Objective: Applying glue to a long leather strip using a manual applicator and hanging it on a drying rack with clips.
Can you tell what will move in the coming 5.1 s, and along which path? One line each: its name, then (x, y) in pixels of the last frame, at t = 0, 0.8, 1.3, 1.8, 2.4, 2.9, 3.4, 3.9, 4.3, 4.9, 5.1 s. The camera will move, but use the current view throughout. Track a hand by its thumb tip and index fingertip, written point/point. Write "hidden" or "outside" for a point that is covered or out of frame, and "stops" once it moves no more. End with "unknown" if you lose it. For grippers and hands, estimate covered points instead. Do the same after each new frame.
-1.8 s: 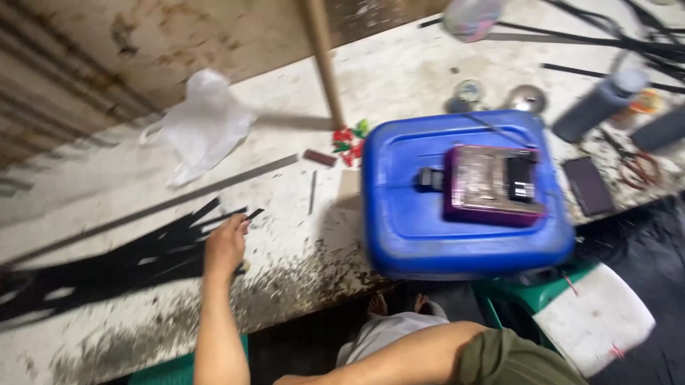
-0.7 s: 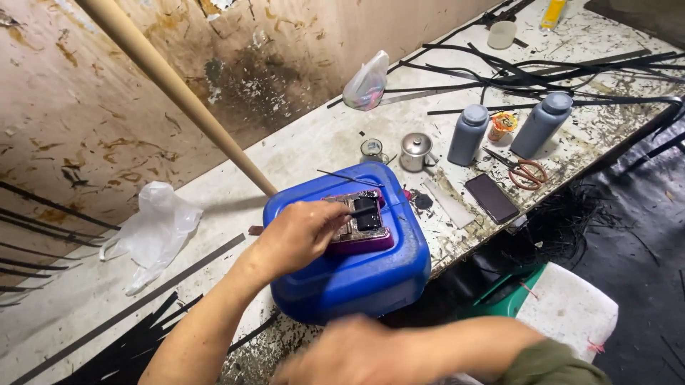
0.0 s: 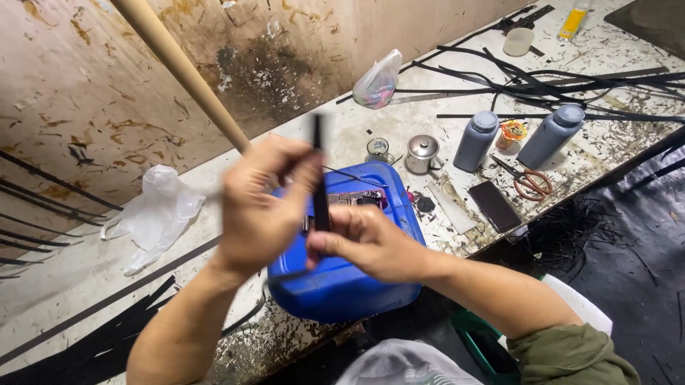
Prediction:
long black leather strip: (320, 192) (209, 237) (319, 238) (301, 216) (332, 210) (334, 209) (342, 202) (336, 202) (244, 177) (342, 213) (344, 212)
left hand: (317, 157)/(317, 164) (325, 270)/(317, 266) (289, 243)/(302, 239) (249, 222)/(246, 227) (307, 217)/(318, 203) (304, 218)/(306, 210) (317, 207)/(313, 206) (308, 211)/(306, 208) (179, 187)/(172, 172) (324, 225)/(341, 215) (334, 219)/(342, 212)
right hand: (312, 243)/(312, 254) (330, 263)/(340, 280) (368, 241)/(371, 252) (371, 217)/(373, 217) (369, 207)/(375, 209) (389, 209)/(387, 205) (377, 209)/(370, 199) (374, 207)/(372, 206) (355, 206)/(356, 207) (350, 219)/(337, 213) (354, 215)/(352, 212)

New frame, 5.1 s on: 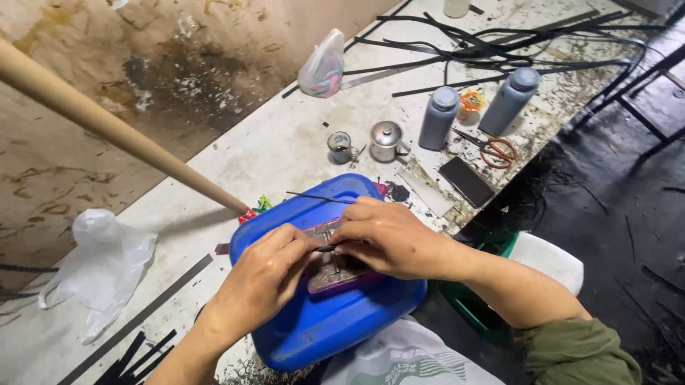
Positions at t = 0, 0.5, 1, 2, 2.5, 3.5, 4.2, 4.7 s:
long black leather strip: (324, 247) (330, 248) (328, 249) (172, 333) (174, 325) (176, 319) (184, 303) (182, 296)
black smartphone: (467, 182) (467, 182) (467, 182) (467, 182) (465, 177) (419, 139) (402, 106) (395, 107)
left hand: (315, 259)/(322, 248) (321, 256)/(318, 252) (322, 257)/(316, 258) (328, 249)/(334, 260) (333, 241)/(341, 254) (334, 241)/(344, 246) (337, 242)/(342, 241) (338, 241)/(341, 237)
right hand: (338, 249)/(333, 244) (341, 248)/(341, 247) (342, 250)/(336, 246) (478, 166)/(503, 153) (462, 200)/(493, 177) (423, 143)/(433, 153) (397, 116)/(408, 139) (396, 120)/(410, 121)

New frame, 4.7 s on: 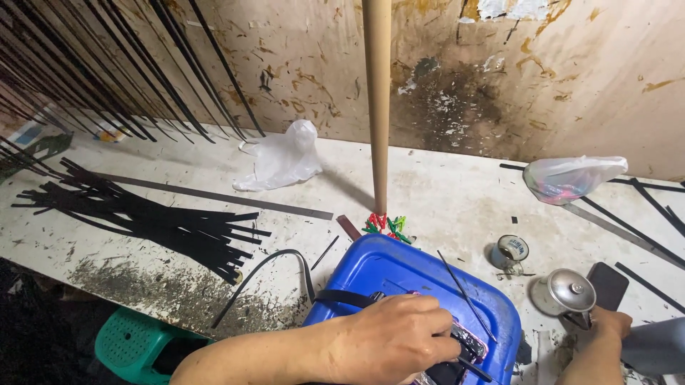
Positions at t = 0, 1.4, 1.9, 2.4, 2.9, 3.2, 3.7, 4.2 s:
long black leather strip: (298, 253) (291, 271) (419, 354) (334, 294) (392, 346) (408, 347) (296, 281) (315, 271)
black smartphone: (606, 289) (617, 268) stops
left hand: (426, 351)/(432, 354) (415, 355)/(412, 355) (403, 345)/(389, 336) (283, 260)/(296, 268) (376, 353)/(398, 336) (395, 345)/(404, 341) (239, 245)/(251, 241) (224, 172)/(236, 143)
right hand: (592, 300)/(607, 317) (562, 362)/(567, 344) (433, 377)/(432, 358) (425, 370)/(428, 373) (411, 357)/(415, 360) (421, 356)/(425, 357) (411, 372)/(418, 377) (417, 356)/(422, 362)

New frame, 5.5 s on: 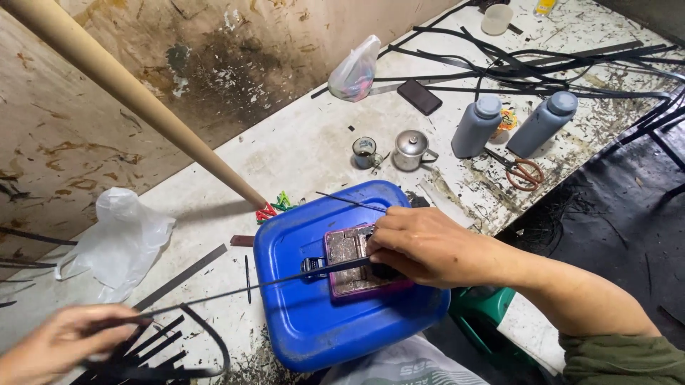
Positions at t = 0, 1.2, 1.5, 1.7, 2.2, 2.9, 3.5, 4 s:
long black leather strip: (241, 291) (265, 266) (266, 266) (266, 266) (268, 267) (380, 248) (392, 246) (387, 245)
left hand: (132, 330)/(146, 319) (360, 255)/(360, 249) (360, 255)/(361, 248) (359, 256)/(361, 249) (361, 255)/(370, 245) (368, 254)/(366, 251) (372, 256)/(383, 245) (377, 255)/(384, 250)
right hand: (372, 256)/(382, 254) (370, 248)/(373, 246) (369, 250)/(373, 247) (368, 250)/(373, 247) (378, 248)/(378, 245) (398, 247)/(394, 243) (410, 247)/(409, 240) (391, 248)/(397, 242)

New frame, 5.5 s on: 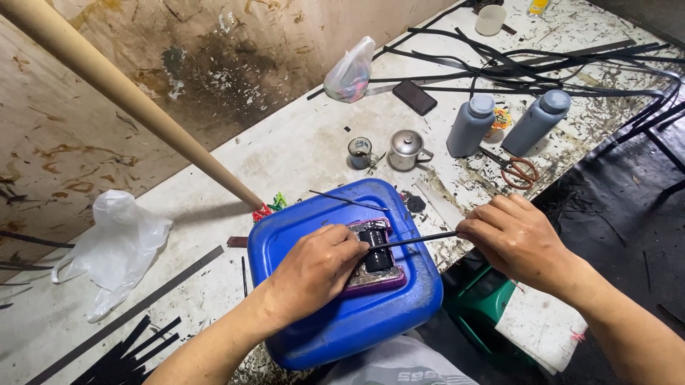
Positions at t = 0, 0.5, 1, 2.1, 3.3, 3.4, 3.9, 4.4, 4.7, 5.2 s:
long black leather strip: (407, 242) (375, 244) (387, 244) (392, 245) (393, 246) (381, 248) (387, 249) (393, 248) (379, 249) (392, 248)
right hand: (459, 234)/(462, 229) (378, 245)/(387, 243) (418, 237)/(416, 235) (423, 239)/(427, 235) (413, 242)/(419, 239) (391, 247)/(398, 244) (417, 244)/(417, 239) (417, 248)/(421, 244) (386, 250)/(394, 249) (424, 242)/(432, 242)

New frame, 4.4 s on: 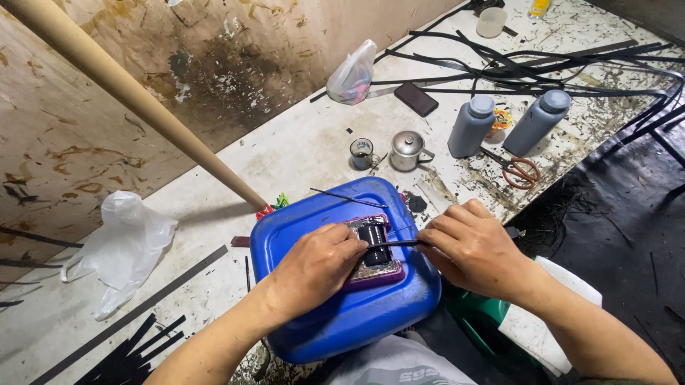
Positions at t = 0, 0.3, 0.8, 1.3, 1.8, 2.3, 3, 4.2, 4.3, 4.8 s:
long black leather strip: (392, 244) (378, 244) (390, 244) (407, 245) (389, 246) (405, 246) (415, 241) (385, 243) (389, 244) (382, 241)
right hand: (415, 244)/(420, 240) (384, 245)/(393, 245) (422, 237)/(431, 238) (436, 248)/(444, 243) (405, 239)/(421, 246) (453, 244)/(466, 243) (466, 254)/(478, 256) (415, 236)/(420, 239) (424, 236)/(428, 239) (400, 239)/(405, 238)

